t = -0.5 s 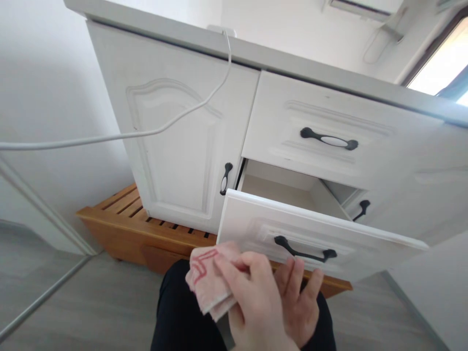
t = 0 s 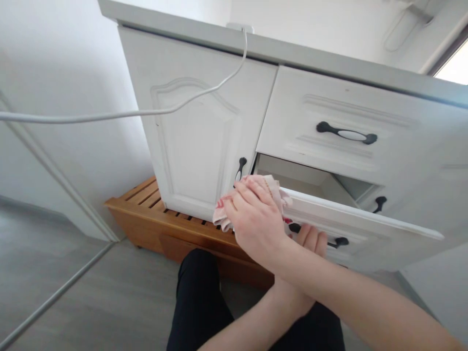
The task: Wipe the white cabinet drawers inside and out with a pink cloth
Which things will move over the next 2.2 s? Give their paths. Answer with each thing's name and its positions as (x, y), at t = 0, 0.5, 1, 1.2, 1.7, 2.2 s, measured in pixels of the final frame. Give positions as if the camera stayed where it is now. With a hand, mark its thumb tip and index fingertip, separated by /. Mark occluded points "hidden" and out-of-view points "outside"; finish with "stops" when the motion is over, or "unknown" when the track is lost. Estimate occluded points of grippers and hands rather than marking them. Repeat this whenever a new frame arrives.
pink cloth: (250, 198) (262, 196) (275, 194) (286, 193) (302, 188) (265, 167)
white drawer with black handle: (325, 222) (318, 216) (333, 214) (330, 205) (309, 192) (310, 186)
left hand: (327, 264)/(321, 235) (307, 261)/(319, 244) (264, 271)/(263, 262) (277, 265)/(273, 254) (269, 204)/(259, 183) (267, 202)/(266, 193)

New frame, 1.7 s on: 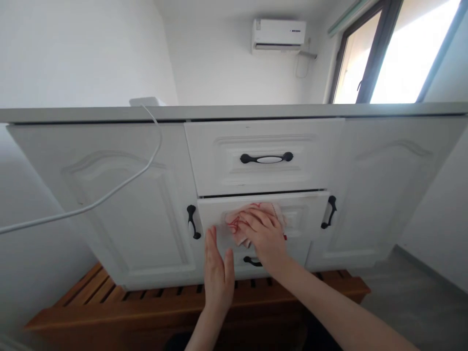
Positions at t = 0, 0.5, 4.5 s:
pink cloth: (253, 220) (214, 209) (295, 253)
left hand: (227, 250)/(210, 230) (231, 245)/(229, 233) outside
right hand: (241, 230)/(237, 224) (205, 222)/(197, 216) (302, 255)/(291, 246)

